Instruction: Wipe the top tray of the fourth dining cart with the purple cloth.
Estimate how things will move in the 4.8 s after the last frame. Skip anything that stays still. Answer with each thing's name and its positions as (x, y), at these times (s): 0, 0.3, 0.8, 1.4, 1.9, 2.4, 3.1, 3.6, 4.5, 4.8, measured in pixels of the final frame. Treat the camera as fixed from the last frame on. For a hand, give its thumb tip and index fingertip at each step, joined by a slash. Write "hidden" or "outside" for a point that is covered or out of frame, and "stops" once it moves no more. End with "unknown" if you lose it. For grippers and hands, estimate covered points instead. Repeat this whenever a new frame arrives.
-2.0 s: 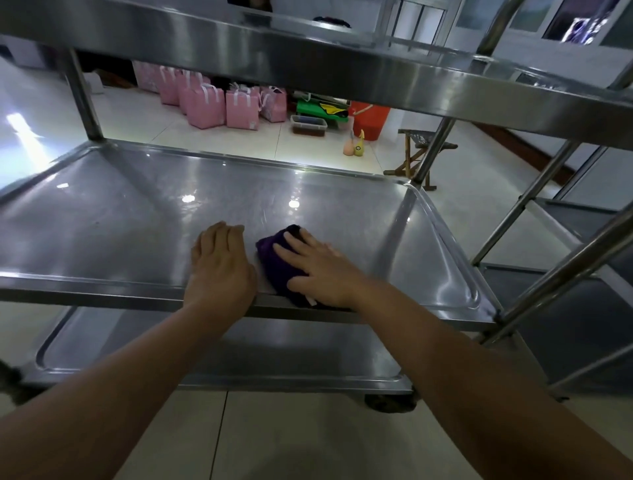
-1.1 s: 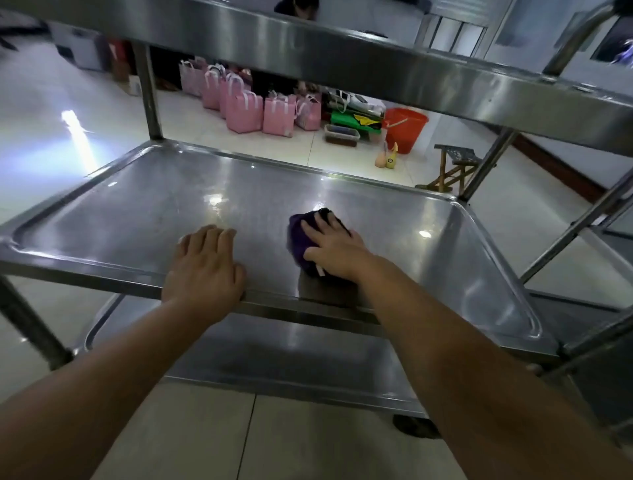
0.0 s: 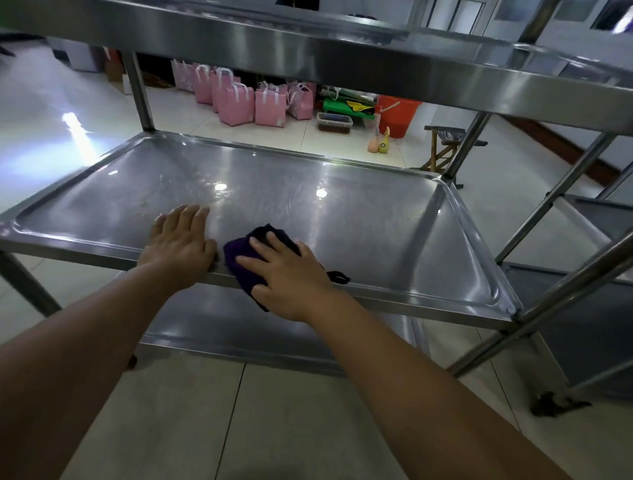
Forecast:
purple cloth: (259, 261) (309, 270) (449, 297) (303, 275) (343, 278) (470, 298) (437, 229) (303, 239) (322, 227) (248, 208)
left hand: (210, 236)/(203, 204) (212, 238)/(204, 206) (216, 238)/(205, 207) (227, 237)/(207, 211) (235, 247)/(238, 231) (242, 246)/(240, 235) (242, 243)/(242, 239) (228, 247)/(231, 238) (180, 265)/(188, 258) (67, 244)/(73, 240)
right hand: (253, 281)/(238, 252) (301, 291)/(289, 262) (439, 316)/(438, 290) (266, 301)/(284, 254) (345, 329)/(332, 273) (460, 335)/(469, 288) (410, 228)/(424, 216) (289, 254)/(290, 222) (298, 230)/(315, 210) (226, 214)/(242, 190)

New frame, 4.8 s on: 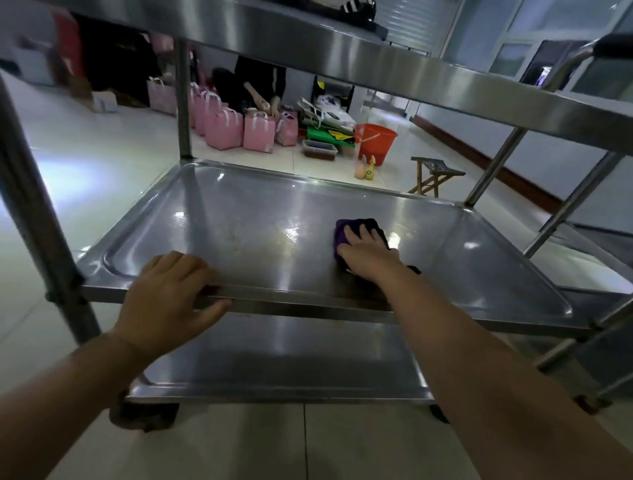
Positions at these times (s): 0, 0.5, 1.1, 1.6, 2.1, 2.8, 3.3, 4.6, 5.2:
purple cloth: (359, 242) (226, 220) (263, 242) (292, 267) (186, 285) (323, 299) (206, 298) (158, 197) (120, 234)
left hand: (234, 291)/(212, 284) (199, 300)/(186, 292) (195, 300)/(185, 289) (180, 307)/(177, 304) (176, 308)/(128, 254) (179, 310)/(175, 292) (61, 322)/(42, 291) (89, 293)/(81, 284) (75, 294)/(74, 283)
right hand: (341, 249)/(345, 224) (212, 227)/(208, 204) (263, 255)/(249, 225) (292, 285)/(278, 257) (192, 299)/(163, 278) (319, 332)/(303, 285) (202, 330)/(176, 278) (152, 201)/(141, 182) (113, 246)/(91, 218)

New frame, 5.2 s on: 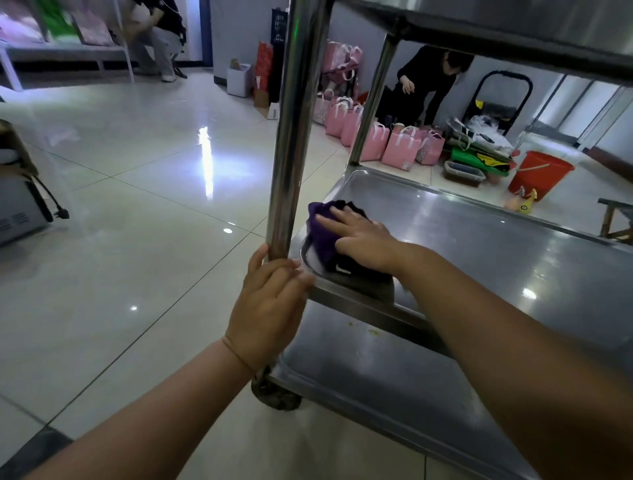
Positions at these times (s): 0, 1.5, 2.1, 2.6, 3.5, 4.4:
purple cloth: (334, 234) (588, 384) outside outside outside (331, 381)
left hand: (314, 283)/(314, 273) (580, 382)/(579, 348) outside outside (563, 473)/(554, 450) (311, 403)/(310, 382)
right hand: (329, 244)/(314, 214) (573, 422)/(584, 344) outside outside outside/(564, 442) (334, 356)/(323, 334)

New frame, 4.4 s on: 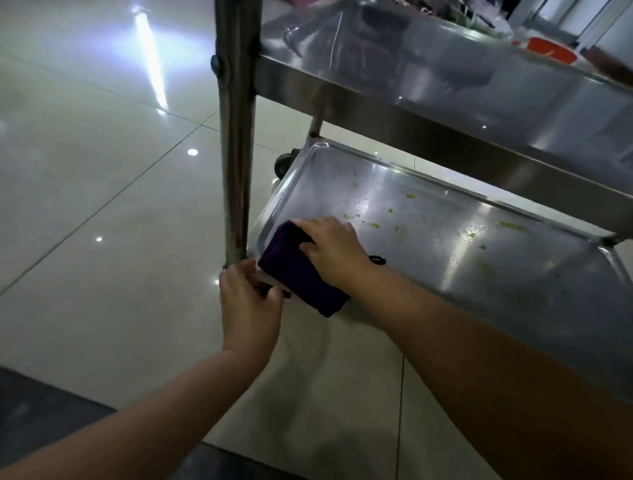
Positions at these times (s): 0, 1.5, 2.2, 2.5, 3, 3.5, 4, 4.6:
purple cloth: (301, 269) (325, 196) (342, 253) (379, 210) (400, 243) (429, 296) (459, 233) (455, 293)
left hand: (274, 293)/(272, 269) (288, 275)/(287, 273) (320, 282)/(318, 274) (331, 303)/(310, 289) (349, 295)/(354, 291) (418, 296)/(395, 270) (420, 331)/(385, 269) (440, 339)/(438, 259)
right hand: (303, 239)/(289, 214) (318, 203)/(312, 183) (345, 267)/(326, 245) (377, 218)/(368, 198) (394, 255)/(382, 232) (434, 310)/(413, 289) (459, 242)/(447, 224) (454, 308)/(442, 277)

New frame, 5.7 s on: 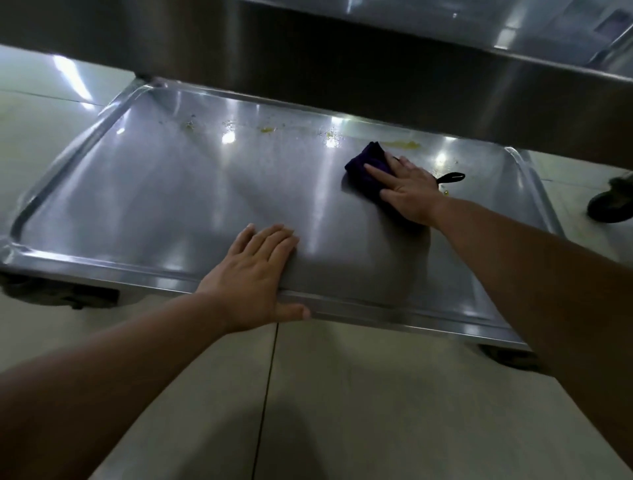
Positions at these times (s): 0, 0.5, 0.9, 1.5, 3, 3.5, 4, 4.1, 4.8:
purple cloth: (378, 176) (378, 253) (410, 285) (450, 190) (483, 197) (500, 269) (512, 248) (509, 232) (542, 270)
left hand: (315, 310)/(297, 227) (322, 320)/(301, 228) (397, 316)/(359, 232) (395, 320)/(357, 254) (449, 338)/(418, 260) (457, 332)/(426, 267) (481, 327)/(439, 263) (481, 327)/(439, 265) (492, 341)/(443, 267)
right hand: (381, 190)/(368, 163) (383, 273)/(362, 240) (423, 307)/(395, 280) (451, 203)/(444, 176) (484, 210)/(478, 184) (500, 292)/(484, 256) (515, 265)/(503, 233) (513, 245)/(500, 216) (535, 287)/(535, 251)

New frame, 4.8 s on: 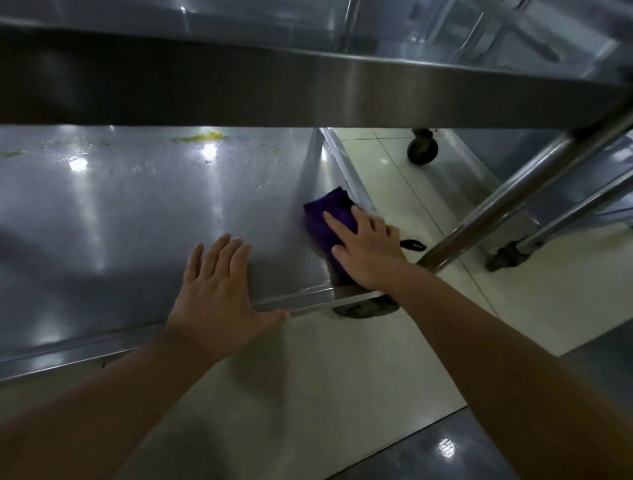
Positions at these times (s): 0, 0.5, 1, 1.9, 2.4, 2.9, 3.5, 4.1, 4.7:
purple cloth: (336, 226) (296, 283) (349, 276) (104, 318) (348, 255) (249, 243) (140, 235) (310, 204) (65, 220)
left hand: (289, 312)/(242, 252) (291, 320)/(247, 246) (161, 364)/(155, 276) (54, 375)/(30, 282) (133, 320)/(108, 254) (47, 307)/(46, 251) (67, 310)/(49, 261) (83, 321)/(77, 289) (59, 323)/(55, 306)
right hand: (333, 243)/(328, 210) (296, 314)/(285, 275) (348, 289)/(347, 263) (109, 352)/(113, 313) (347, 266)/(351, 236) (232, 252)/(238, 212) (138, 253)/(126, 211) (295, 211)/(306, 178) (44, 235)/(43, 198)

